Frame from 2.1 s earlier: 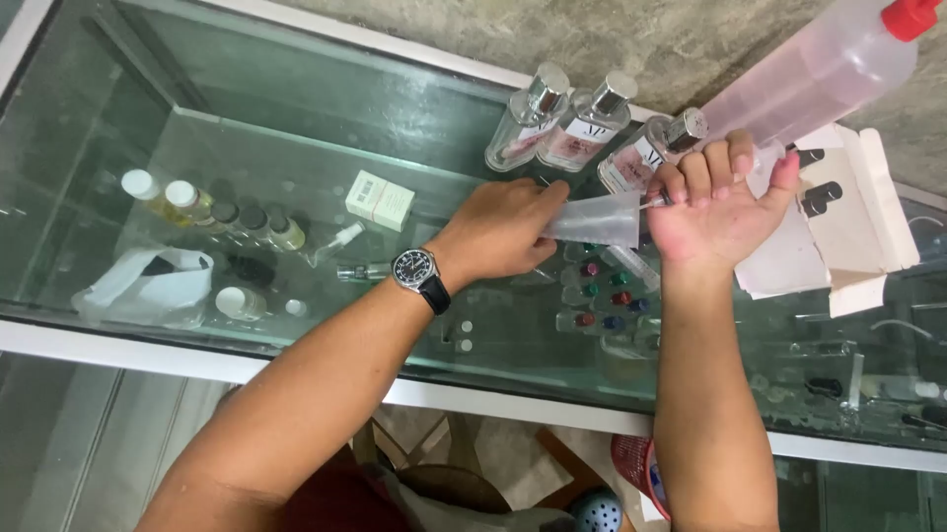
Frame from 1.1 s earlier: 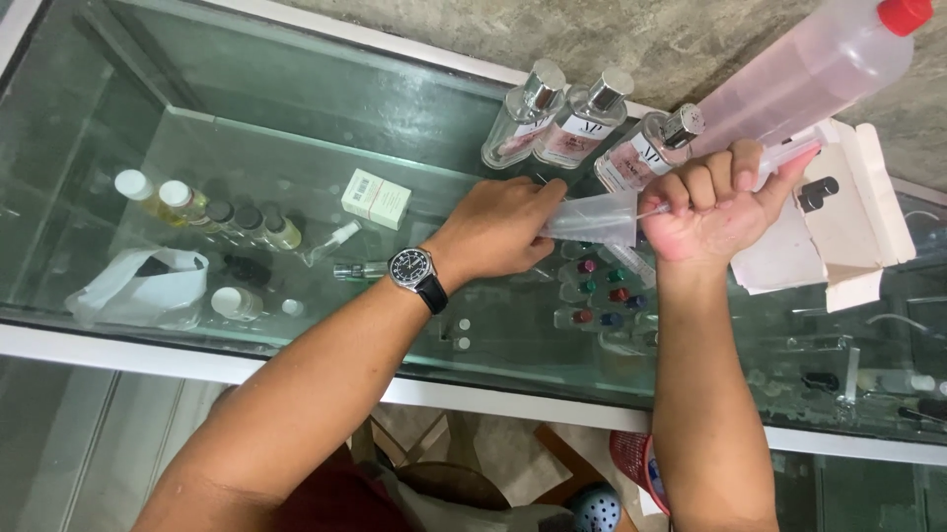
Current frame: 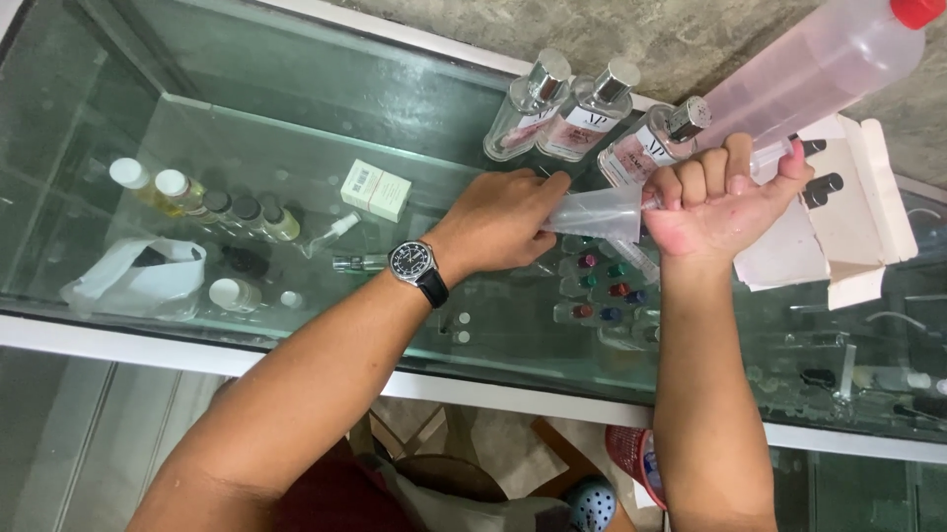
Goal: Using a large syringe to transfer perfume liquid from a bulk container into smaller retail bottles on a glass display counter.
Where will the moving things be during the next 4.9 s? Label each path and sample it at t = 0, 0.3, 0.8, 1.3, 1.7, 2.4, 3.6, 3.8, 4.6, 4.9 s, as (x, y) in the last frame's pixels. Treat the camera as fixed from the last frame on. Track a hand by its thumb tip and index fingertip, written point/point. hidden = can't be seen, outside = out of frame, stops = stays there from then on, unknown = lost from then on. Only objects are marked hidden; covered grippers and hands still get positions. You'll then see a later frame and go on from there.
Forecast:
right hand: (794, 151)/(734, 192) (780, 150)/(738, 191) (784, 147)/(737, 183) (784, 151)/(745, 177) (805, 149)/(743, 187) (814, 156)/(736, 194) (806, 147)/(745, 185) (816, 154)/(739, 194) (786, 153)/(738, 197) (789, 147)/(736, 186)

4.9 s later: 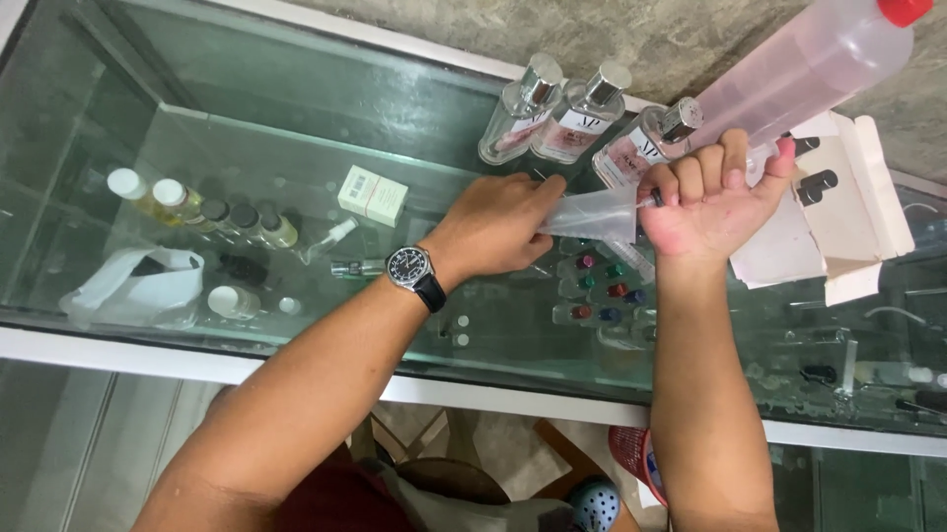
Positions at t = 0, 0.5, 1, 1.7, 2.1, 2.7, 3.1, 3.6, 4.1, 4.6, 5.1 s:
right hand: (783, 147)/(731, 186) (790, 147)/(733, 184) (783, 145)/(732, 175) (772, 151)/(738, 171) (776, 144)/(738, 170) (830, 170)/(732, 196) (771, 150)/(729, 188) (772, 146)/(736, 169) (815, 160)/(728, 190) (777, 148)/(727, 189) (772, 150)/(731, 178)

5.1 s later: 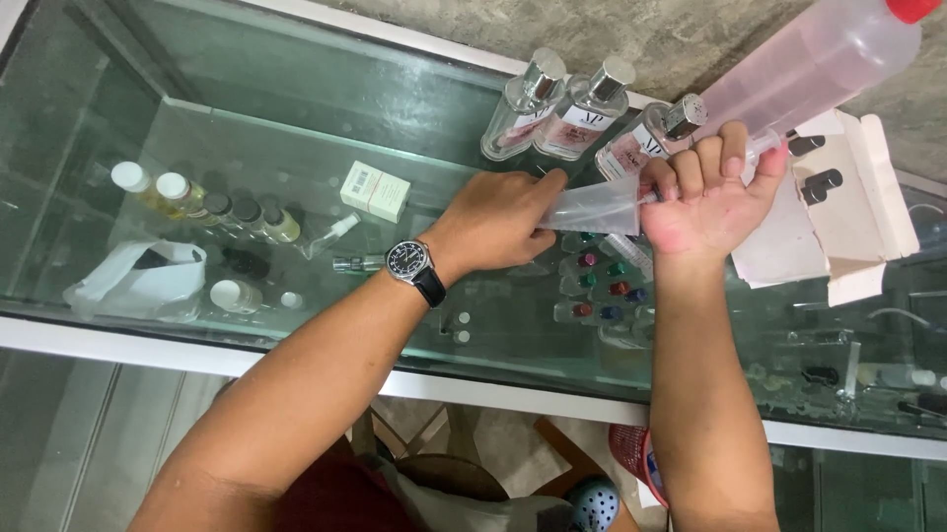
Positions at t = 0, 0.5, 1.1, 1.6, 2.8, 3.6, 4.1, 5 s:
right hand: (774, 148)/(733, 176) (783, 146)/(739, 175) (823, 170)/(731, 190) (785, 151)/(729, 184) (782, 146)/(733, 171) (816, 156)/(728, 185) (806, 157)/(726, 187) (771, 151)/(729, 179)

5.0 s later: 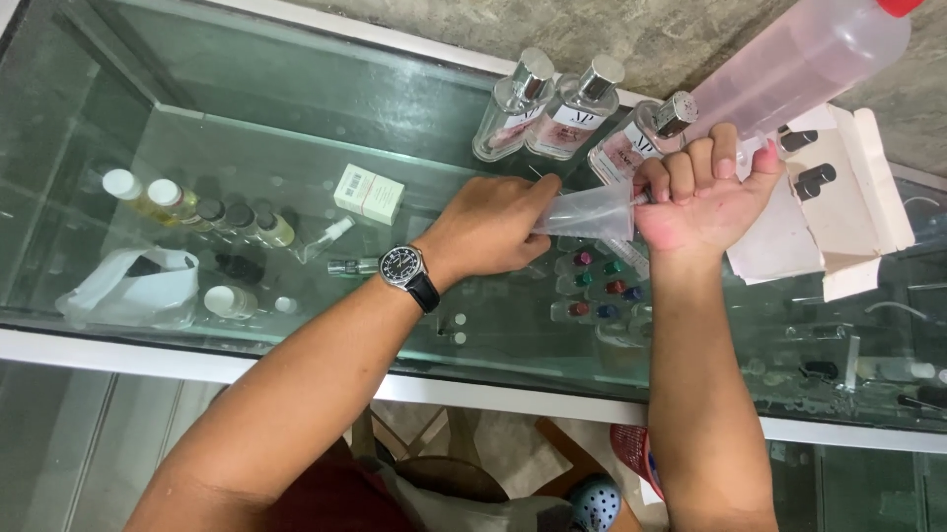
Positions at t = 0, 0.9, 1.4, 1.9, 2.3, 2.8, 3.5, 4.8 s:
left hand: (537, 233)/(540, 208) (538, 229)/(543, 200) (541, 232)/(549, 200) (537, 231)/(546, 200) (536, 230)/(543, 200) (536, 233)/(544, 199) (536, 229)/(543, 200) (536, 205)/(550, 196)
right hand: (763, 148)/(721, 176) (765, 144)/(723, 168) (789, 143)/(722, 179) (811, 162)/(718, 189) (797, 149)/(719, 184) (774, 146)/(720, 184) (756, 143)/(717, 171) (813, 155)/(718, 190)

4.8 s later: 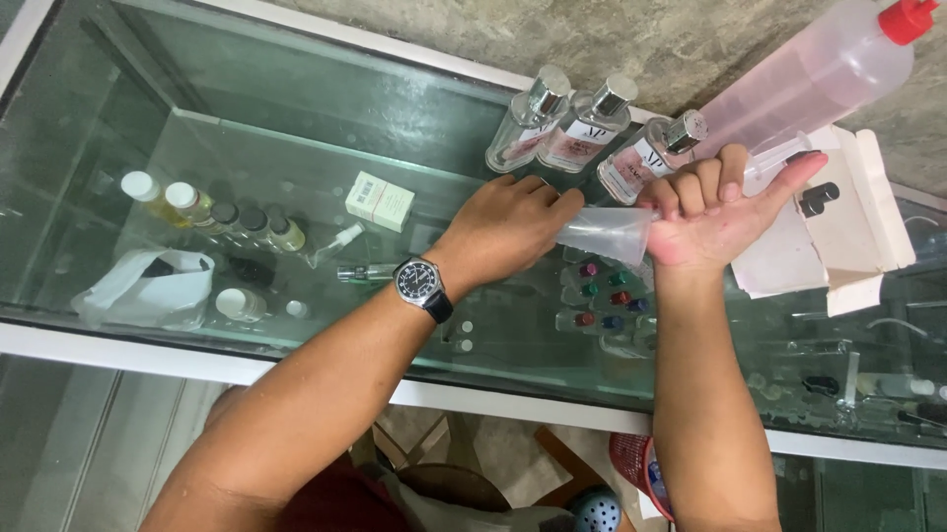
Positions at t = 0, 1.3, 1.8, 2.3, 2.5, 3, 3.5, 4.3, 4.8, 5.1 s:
clear conical measuring cup: (605, 232) (592, 227) (594, 229) (592, 230) (591, 230) (588, 230) (589, 224) stops
left hand: (546, 216)/(561, 207) (544, 241)/(566, 205) (547, 247)/(555, 217) (545, 245)/(553, 216) (547, 249)/(557, 217) (546, 252)/(558, 218) (556, 251)/(565, 229) (560, 257)/(559, 248) (556, 262)/(543, 254) (553, 263)/(538, 251)
right hand: (819, 174)/(727, 205) (771, 164)/(731, 181) (790, 162)/(735, 197) (813, 175)/(729, 211) (826, 187)/(729, 214) (790, 165)/(726, 203) (780, 165)/(732, 191) (772, 164)/(730, 185) (793, 159)/(727, 203) (830, 182)/(727, 211)

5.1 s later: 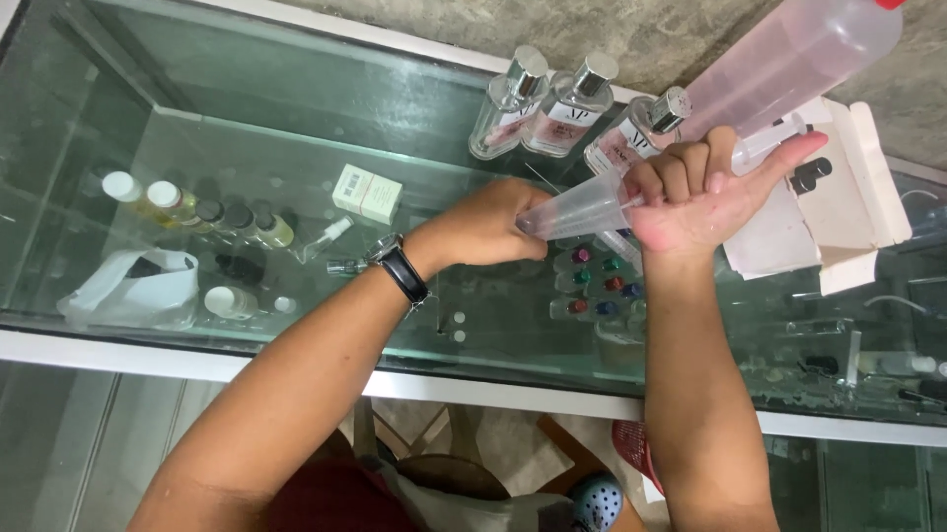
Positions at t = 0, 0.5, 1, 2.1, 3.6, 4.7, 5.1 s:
right hand: (820, 158)/(714, 192) (778, 136)/(714, 184) (761, 141)/(717, 167) (801, 145)/(712, 188) (773, 135)/(710, 185) (769, 144)/(715, 189) (768, 136)/(713, 180)

